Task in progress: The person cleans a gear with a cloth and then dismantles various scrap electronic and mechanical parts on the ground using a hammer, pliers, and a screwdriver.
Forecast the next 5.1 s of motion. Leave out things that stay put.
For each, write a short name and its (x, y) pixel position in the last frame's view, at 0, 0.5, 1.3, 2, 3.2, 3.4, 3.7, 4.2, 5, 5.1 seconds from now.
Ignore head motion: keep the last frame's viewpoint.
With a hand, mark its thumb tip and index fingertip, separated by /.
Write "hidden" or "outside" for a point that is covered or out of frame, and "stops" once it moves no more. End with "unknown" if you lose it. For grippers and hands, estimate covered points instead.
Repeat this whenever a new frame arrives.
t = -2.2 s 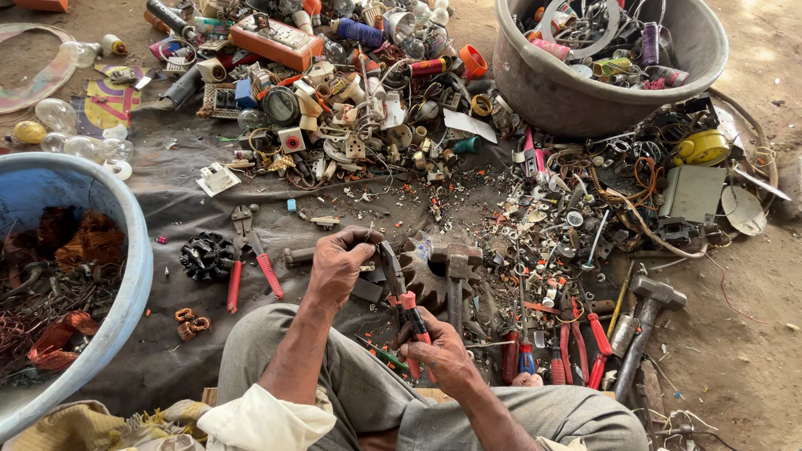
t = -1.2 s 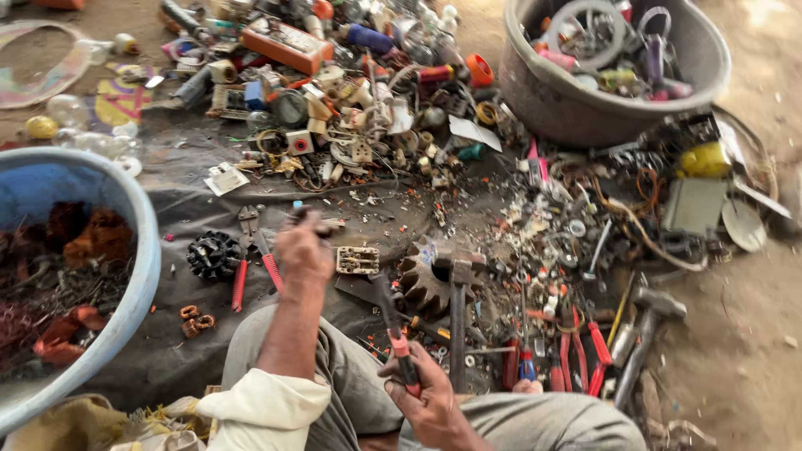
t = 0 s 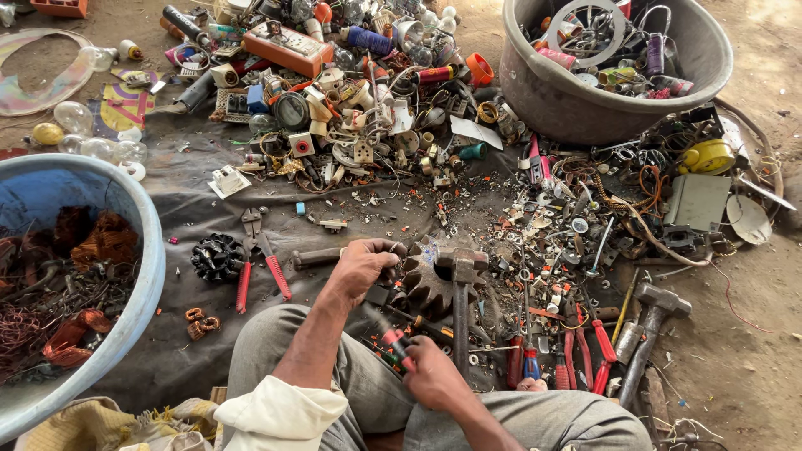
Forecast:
bunch of small wire scraps: (392, 267) (421, 283) (410, 305) (426, 303) (428, 302) (427, 301) (411, 302) hidden hidden hidden
left hand: (396, 258)/(403, 253) (420, 283)/(431, 282) (392, 241)/(399, 250) (427, 276)/(444, 280) (366, 229)/(396, 248) (395, 249)/(417, 272) (407, 265)/(427, 282) (287, 233)/(296, 232) (393, 287)/(391, 286) (390, 285)/(388, 287)
right hand: (409, 376)/(406, 361) (440, 311)/(439, 282) (456, 285)/(421, 287) (472, 291)/(445, 296) (485, 290)/(430, 286) (486, 290)/(431, 286) (469, 306)/(431, 291) (492, 285)/(459, 282) (474, 310)/(474, 302) (473, 314)/(473, 304)

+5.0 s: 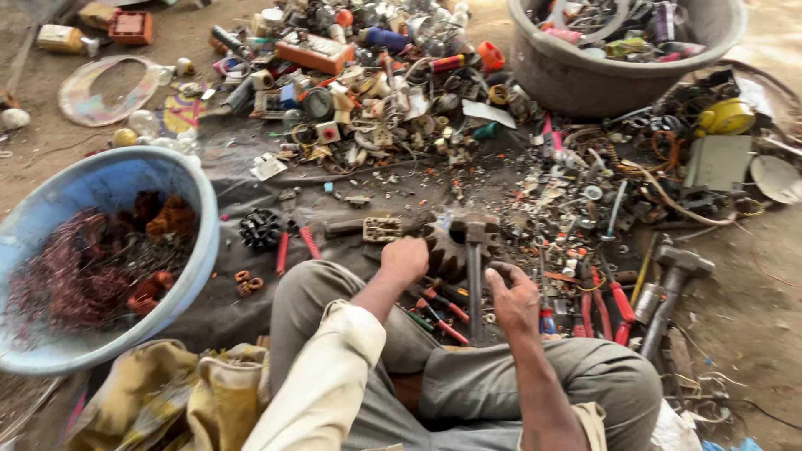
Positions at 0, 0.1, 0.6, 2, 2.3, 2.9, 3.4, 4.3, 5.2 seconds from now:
black and metal electrical fitting: hidden hidden hidden hidden hidden hidden hidden (399, 155) (445, 266)
beige square socket plate: hidden hidden hidden hidden hidden hidden (390, 153) (393, 198) (393, 198)
left hand: (417, 258)/(416, 259) (415, 257)/(414, 260) (417, 248)/(410, 248) (410, 220)/(419, 216) (413, 221)/(409, 223) (412, 170)/(403, 169) (389, 161)/(387, 169) (395, 155)/(394, 158) (441, 278)/(444, 257)
right hand: (488, 270)/(490, 265) (487, 274)/(488, 267) (460, 267)/(466, 260) (425, 296)/(433, 280) (424, 295)/(431, 280) (415, 305)/(421, 286) (404, 305)/(407, 290) (401, 304)/(403, 287) (454, 266)/(457, 253)

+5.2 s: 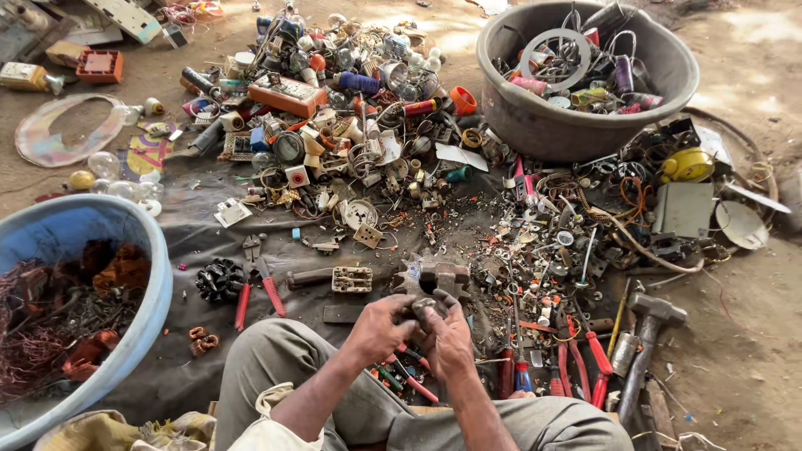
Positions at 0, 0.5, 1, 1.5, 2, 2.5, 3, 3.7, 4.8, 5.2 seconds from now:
black and metal electrical fitting: (420, 308) (346, 243) (361, 255) (363, 259) (362, 255) (368, 260) (374, 262) hidden (384, 252) (384, 252)
small dark part with white wires: hidden hidden (397, 189) (435, 216) hidden hidden hidden hidden hidden hidden
teal twisted wire with holder: hidden hidden hidden hidden hidden hidden (394, 194) (433, 203) (409, 347) (394, 345)
left hand: (415, 323)/(419, 300) (364, 243)/(350, 240) (371, 249)/(361, 249) (375, 253)/(362, 252) (375, 255)/(364, 255) (378, 257)/(367, 258) (384, 260)/(373, 260) (409, 239)/(407, 228) (425, 309)/(441, 295) (429, 301)/(430, 300)
right hand: (429, 307)/(432, 292) (433, 263)/(431, 258) (393, 191)/(398, 200) (440, 211)/(439, 201) (554, 216)/(553, 212) (393, 215)/(391, 209) (399, 193)/(407, 198) (453, 192)/(450, 192) (460, 302)/(461, 288) (468, 298)/(468, 286)

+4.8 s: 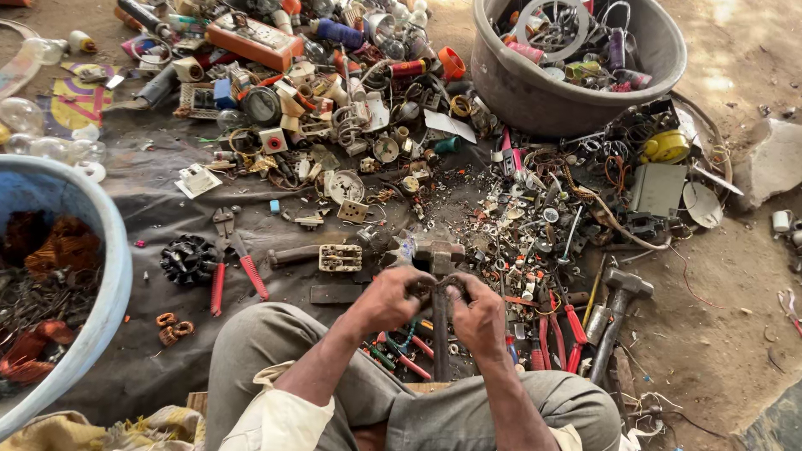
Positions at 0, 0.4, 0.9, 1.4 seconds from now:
teal twisted wire with holder: (401, 336) (384, 333) (377, 328) (376, 328)
left hand: (418, 297)/(433, 282) (420, 287)/(419, 285) (394, 267)/(389, 265) (391, 259)/(388, 254)
right hand: (452, 288)/(452, 273) (457, 283)/(456, 270) (447, 289)/(454, 271) (439, 294)/(439, 298)

